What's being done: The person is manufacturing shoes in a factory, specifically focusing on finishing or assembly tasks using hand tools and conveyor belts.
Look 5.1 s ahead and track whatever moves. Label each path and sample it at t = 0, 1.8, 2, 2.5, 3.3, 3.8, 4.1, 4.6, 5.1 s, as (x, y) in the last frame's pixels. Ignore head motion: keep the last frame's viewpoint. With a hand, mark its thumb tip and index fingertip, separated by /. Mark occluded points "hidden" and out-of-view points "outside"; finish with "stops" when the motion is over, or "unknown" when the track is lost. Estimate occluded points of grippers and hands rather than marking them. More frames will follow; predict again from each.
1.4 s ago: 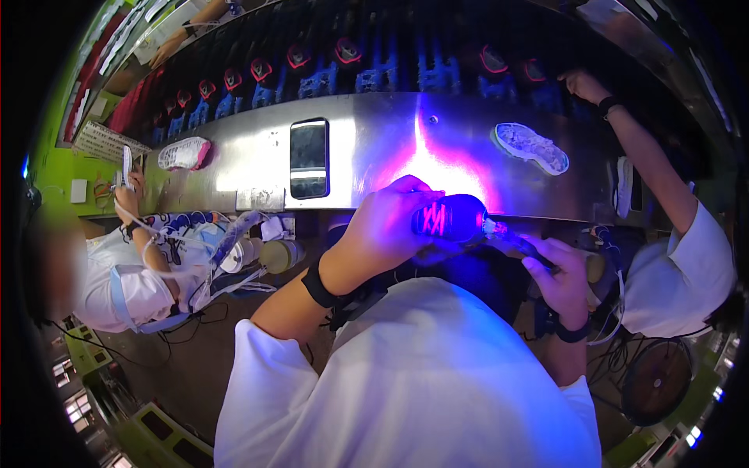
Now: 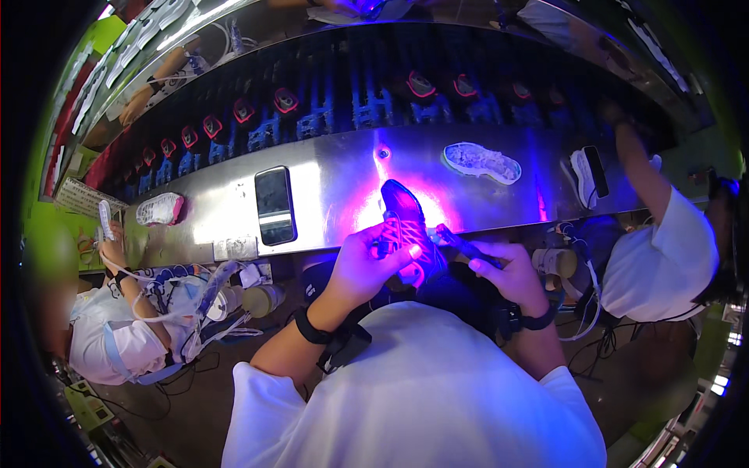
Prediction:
black-handled brush: (463, 247) (462, 226) (452, 231) (528, 216) (511, 214) (525, 216) (533, 235) (504, 206) (509, 232)
black shoe with pink laces: (407, 232) (382, 232) (373, 207) (293, 83) (294, 100) stops
black shoe with pink laces: (420, 84) (420, 84) (420, 84) (420, 84) (356, 72) (341, 91) stops
black shoe with pink laces: (465, 85) (465, 85) (465, 85) (465, 85) (465, 85) (432, 73) (445, 86) (432, 176) (499, 255)
left hand: (417, 253)/(410, 236) (376, 218)/(409, 221) (375, 198)/(392, 198) (322, 87)/(308, 96) (384, 103)/(376, 81) (435, 108)/(430, 76) (439, 129)/(438, 107) (407, 210)/(396, 176) (444, 258)/(468, 233)
right hand: (473, 264)/(467, 245) (466, 247)/(466, 226) (459, 251)/(460, 230) (526, 246)/(529, 230) (511, 236)/(514, 221) (524, 241)/(527, 225) (528, 254)/(531, 238) (504, 228)/(507, 207) (514, 251)/(515, 229)

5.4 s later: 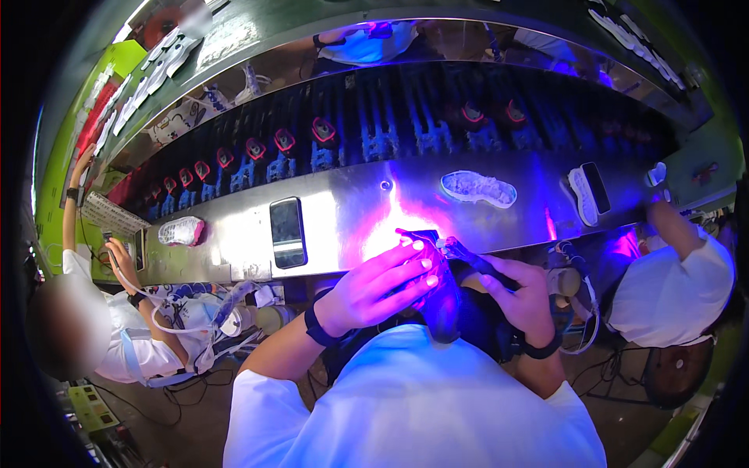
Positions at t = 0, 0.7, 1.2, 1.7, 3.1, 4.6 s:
black-handled brush: (477, 262) (480, 283) (482, 288) (487, 275) (467, 267) (477, 244)
black shoe with pink laces: (435, 287) (416, 267) (417, 258) (420, 259) (424, 242) (412, 230)
left hand: (415, 293)/(436, 277) (405, 279)/(422, 257) (402, 271)/(415, 241) (415, 276)/(422, 246) (431, 272)/(430, 260) (405, 226)/(425, 241)
right hand: (486, 278)/(486, 255) (484, 300)/(481, 282) (484, 306)/(481, 291) (499, 289)/(496, 267) (475, 281)/(471, 265) (490, 256)/(487, 234)

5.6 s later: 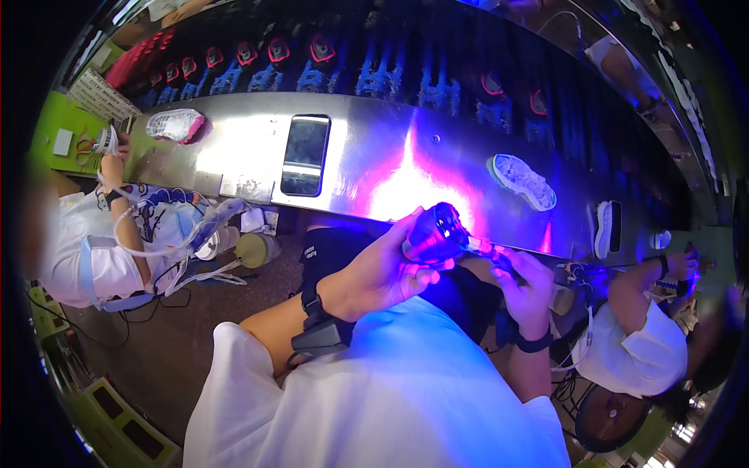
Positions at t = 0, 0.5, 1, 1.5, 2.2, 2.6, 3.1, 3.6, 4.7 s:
black-handled brush: (499, 260) (505, 237) (533, 233) (526, 242) (532, 244) (540, 239) (543, 238) (534, 236) (528, 234)
black shoe with pink laces: (437, 235) (422, 112) (467, 109) (515, 211) (456, 130) (349, 47) stops
black shoe with pink laces: (491, 85) (491, 85) (491, 85) (491, 85) (491, 85) (491, 85) (475, 83) (406, 52) (406, 63)
black shoe with pink laces: (538, 103) (538, 103) (538, 103) (538, 103) (538, 103) (538, 103) (538, 103) (538, 103) (491, 186)
left hand: (417, 214)/(455, 234) (421, 103)/(416, 112) (442, 106)/(436, 103) (482, 224)/(473, 175) (447, 132)/(433, 109) (356, 50)/(348, 55) (485, 99)/(474, 74) (411, 73)/(407, 56) (415, 215)/(449, 176)
right hand: (494, 269)/(501, 243) (505, 261)/(510, 237) (530, 255)/(538, 234) (528, 266)/(540, 239) (529, 267)/(537, 246) (536, 262)/(542, 244) (536, 261)/(544, 244) (530, 257)/(536, 241) (523, 256)/(527, 239)

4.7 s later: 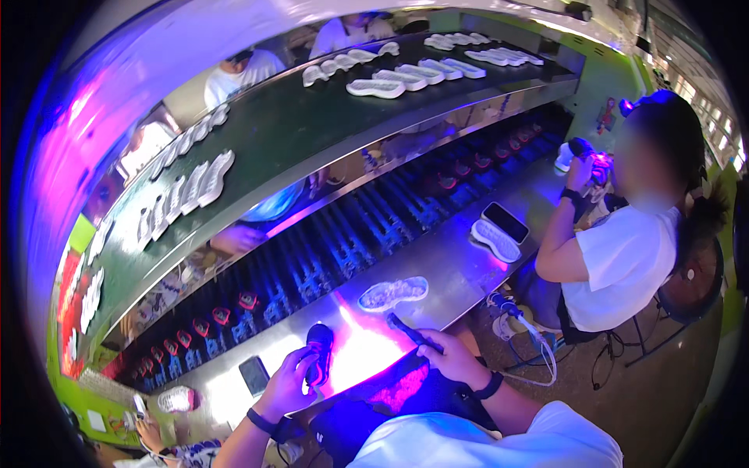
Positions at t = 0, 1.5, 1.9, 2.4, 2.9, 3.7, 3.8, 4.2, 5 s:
black-handled brush: (413, 333) (428, 369) (415, 363) (424, 369) (425, 366) (415, 345) (418, 344) (427, 360) (443, 351)
black shoe with pink laces: (317, 355) (359, 377) (352, 379) (359, 376) (368, 378) (367, 368) (366, 367) (377, 368) (367, 354)
left hand: (321, 391)/(317, 355) (363, 385)/(369, 367) (354, 385)/(355, 365) (356, 383)/(354, 357) (366, 388)/(362, 365) (392, 388)/(384, 362) (392, 386)/(389, 362) (392, 378)/(392, 368) (385, 356)/(384, 356)
right hand: (423, 351)/(419, 335) (440, 381)/(428, 365) (426, 373)/(412, 359) (430, 380)/(419, 367) (437, 374)/(426, 358) (425, 354)/(414, 340) (428, 353)/(416, 339) (435, 366)/(426, 353) (453, 360)/(442, 347)

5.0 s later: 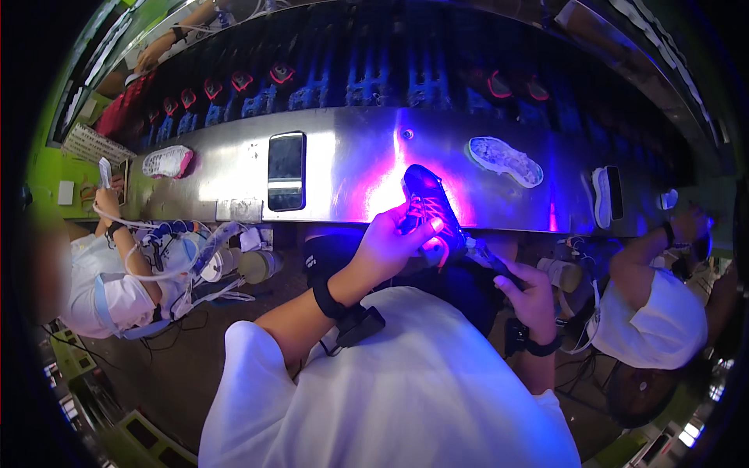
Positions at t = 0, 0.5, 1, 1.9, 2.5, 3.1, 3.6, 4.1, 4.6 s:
black-handled brush: (496, 263) (493, 234) (481, 225) (539, 227) (535, 226) (523, 218) (538, 230) (531, 234) (531, 211)
black shoe with pink laces: (431, 214) (423, 226) (411, 224) (333, 62) (393, 70) stops
black shoe with pink laces: (499, 85) (499, 85) (499, 85) (499, 85) (499, 85) (417, 46) hidden hidden hidden
black shoe with pink laces: (536, 89) (536, 89) (536, 89) (536, 89) (536, 89) (536, 89) (524, 75) (527, 96) (474, 157)
left hand: (441, 227)/(435, 223) (411, 203)/(434, 218) (405, 214)/(434, 221) (356, 72)/(339, 80) (456, 93)/(445, 69) (422, 84)/(412, 68) (506, 108)/(506, 77) (467, 135)/(469, 108) (434, 182)/(420, 149)
right hand: (499, 281)/(498, 258) (506, 254)/(503, 224) (488, 242)/(489, 216) (533, 254)/(538, 233) (531, 246)/(534, 230) (520, 237)/(521, 224) (530, 249)/(537, 235) (524, 253)/(530, 238) (528, 232)/(532, 209)

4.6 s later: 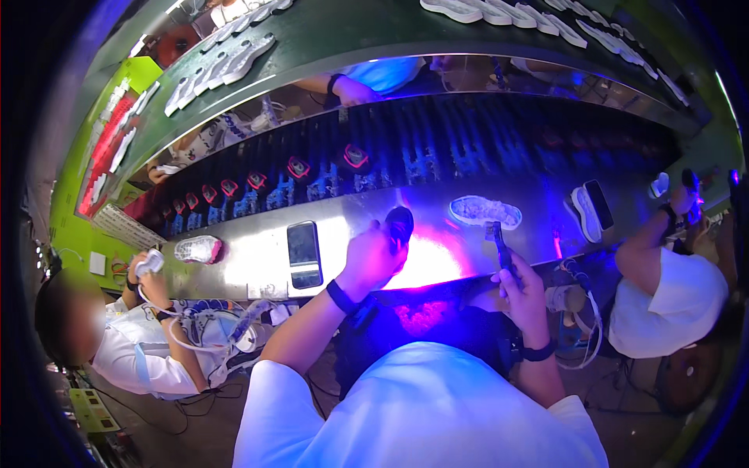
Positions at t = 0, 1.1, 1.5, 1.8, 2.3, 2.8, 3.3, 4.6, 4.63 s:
black-handled brush: (503, 254) (498, 298) (496, 292) (495, 297) (487, 296) (497, 279) stops
black shoe with pink laces: (397, 229) (455, 283) (456, 275) (441, 276) (431, 281) (443, 274) (444, 273) (449, 264) (449, 265)
left hand: (406, 250)/(390, 223) (435, 302)/(456, 286) (436, 295)/(454, 274) (423, 293)/(442, 266) (422, 297)/(432, 266) (449, 312)/(452, 267) (458, 305)/(459, 276) (439, 264)/(450, 273) (439, 263)/(452, 273)
right hand: (503, 275)/(505, 251) (502, 314)/(496, 291) (503, 309)/(495, 286) (498, 313)/(489, 292) (496, 313)/(494, 290) (501, 296)/(495, 274) (504, 291)/(497, 268) (513, 293)/(507, 271) (513, 290)/(507, 267)

